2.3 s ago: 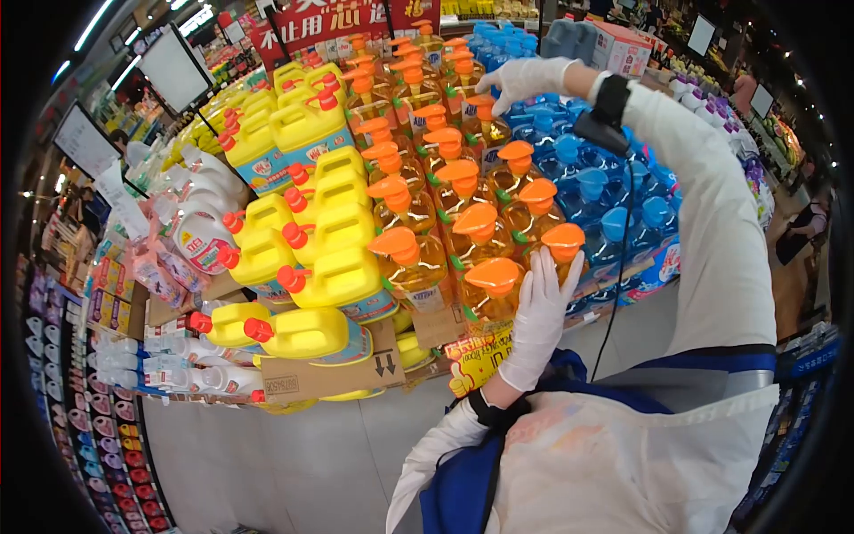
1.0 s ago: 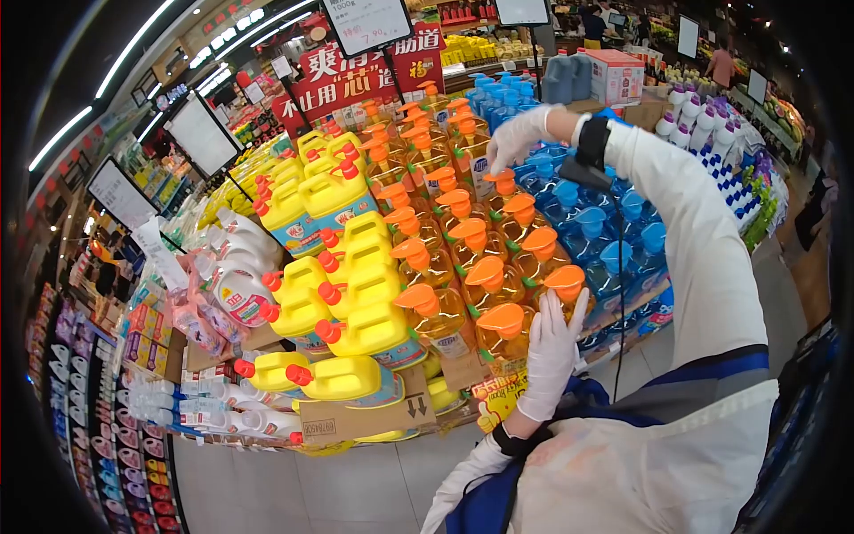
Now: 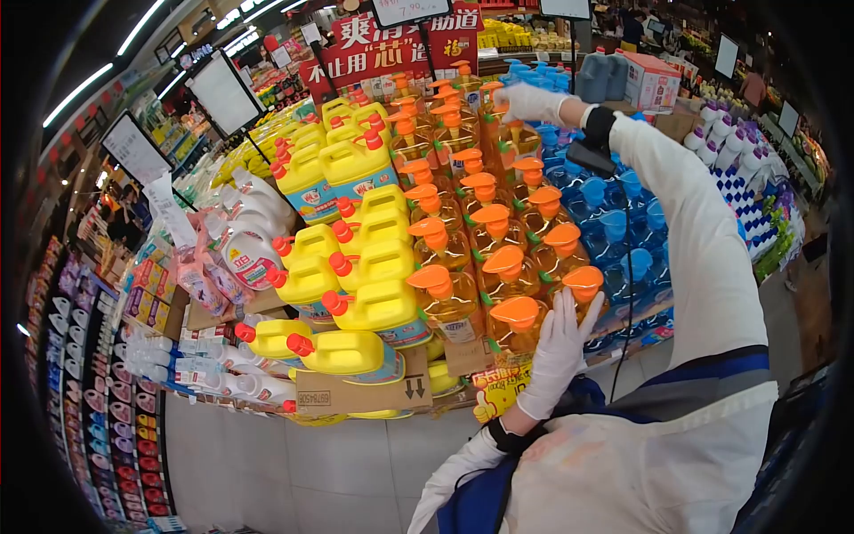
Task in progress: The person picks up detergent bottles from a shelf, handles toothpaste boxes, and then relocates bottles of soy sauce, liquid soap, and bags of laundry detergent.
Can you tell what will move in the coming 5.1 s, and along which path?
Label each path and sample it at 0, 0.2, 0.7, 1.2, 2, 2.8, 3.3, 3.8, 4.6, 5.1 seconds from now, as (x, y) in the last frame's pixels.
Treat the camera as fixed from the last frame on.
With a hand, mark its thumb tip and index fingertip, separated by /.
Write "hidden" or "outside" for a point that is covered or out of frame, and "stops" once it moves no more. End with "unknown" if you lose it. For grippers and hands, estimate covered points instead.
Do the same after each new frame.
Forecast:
amber liquid soap bottle with orange pump: (448, 307) (448, 307) (448, 307) (448, 307) (448, 307) (448, 307) (447, 311) (445, 329) (444, 339) (454, 321)
left hand: (576, 327)/(597, 294) (580, 326)/(597, 294) (579, 327)/(597, 294) (576, 329)/(597, 295) (573, 340)/(593, 316) (455, 318)/(416, 298) (457, 289)/(430, 283) (454, 308)/(429, 301) (480, 360)/(418, 342) (481, 352)/(429, 337)
right hand: (505, 121)/(500, 106) (509, 124)/(502, 107) (508, 128)/(505, 112) (492, 108)/(489, 94) (533, 200)/(509, 158) (540, 363)/(529, 345) (518, 360)/(501, 350) (521, 357)/(501, 350) (515, 362)/(513, 344) (517, 362)/(517, 345)

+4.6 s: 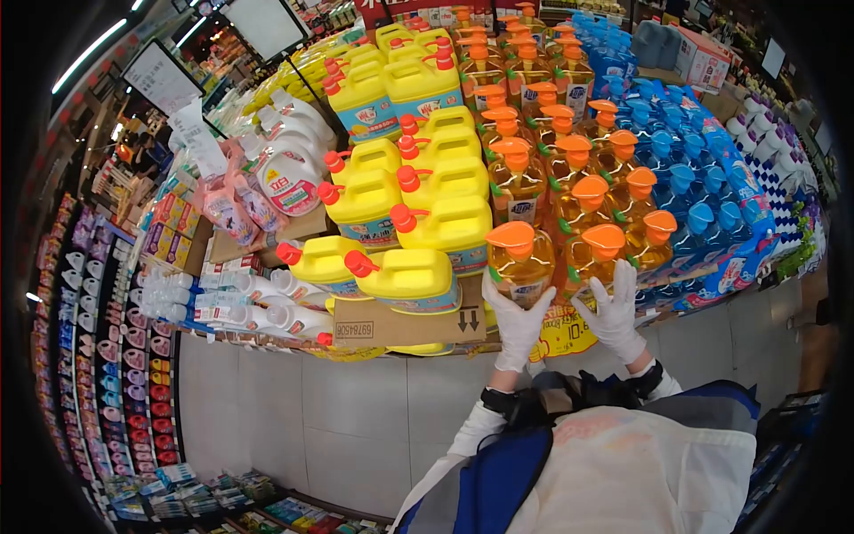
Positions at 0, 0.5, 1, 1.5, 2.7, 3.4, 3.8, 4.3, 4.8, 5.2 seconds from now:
amber liquid soap bottle with orange pump: (520, 264) (529, 247) (522, 226) (521, 217) stops
yellow detergent jug with red cap: (407, 278) (407, 278) (407, 278) (407, 278) (426, 283) (453, 280) stops
yellow detergent jug with red cap: (324, 262) (324, 262) (324, 262) (324, 262) (347, 267) (365, 246) (375, 244) (372, 245) (374, 240) (369, 254)
left hand: (547, 292)/(488, 268) (545, 286)/(495, 265) (533, 269)/(496, 253) (397, 321)/(376, 315) (346, 296)/(342, 261) (364, 275)/(361, 253) (373, 272)/(359, 241) (331, 263)/(320, 238) (365, 230)/(354, 204) (354, 248)/(357, 221)
right hand: (580, 299)/(589, 276) (580, 300)/(592, 278) (580, 300)/(591, 283) (551, 323)/(556, 313) (396, 277)/(418, 258) (426, 271)/(452, 251) (424, 270)/(449, 252) (429, 270)/(452, 245) (458, 245)/(461, 247) (462, 242)/(465, 248)

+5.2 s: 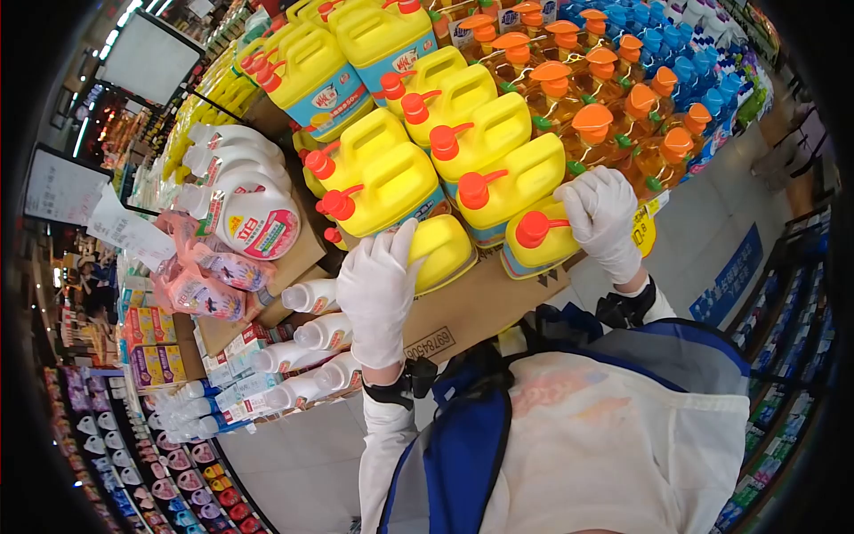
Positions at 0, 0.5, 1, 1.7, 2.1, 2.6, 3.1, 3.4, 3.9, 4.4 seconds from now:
yellow detergent jug with red cap: (427, 255) (471, 291) (459, 296) stops
yellow detergent jug with red cap: (387, 194) (387, 194) (387, 194) (400, 230) (404, 228) (413, 229) (405, 237) stops
yellow detergent jug with red cap: (360, 148) (360, 148) (360, 148) (360, 148) (360, 148) (360, 148) (366, 160) (372, 170) (373, 185) (361, 192)
left hand: (417, 257)/(413, 220) (453, 290)/(462, 237) (392, 185)/(368, 149) (380, 217)/(366, 198) (386, 218)/(369, 204) (410, 229)/(388, 205) (358, 139)/(341, 128) (363, 159)/(347, 151) (376, 173)/(359, 163) (336, 180)/(324, 169)

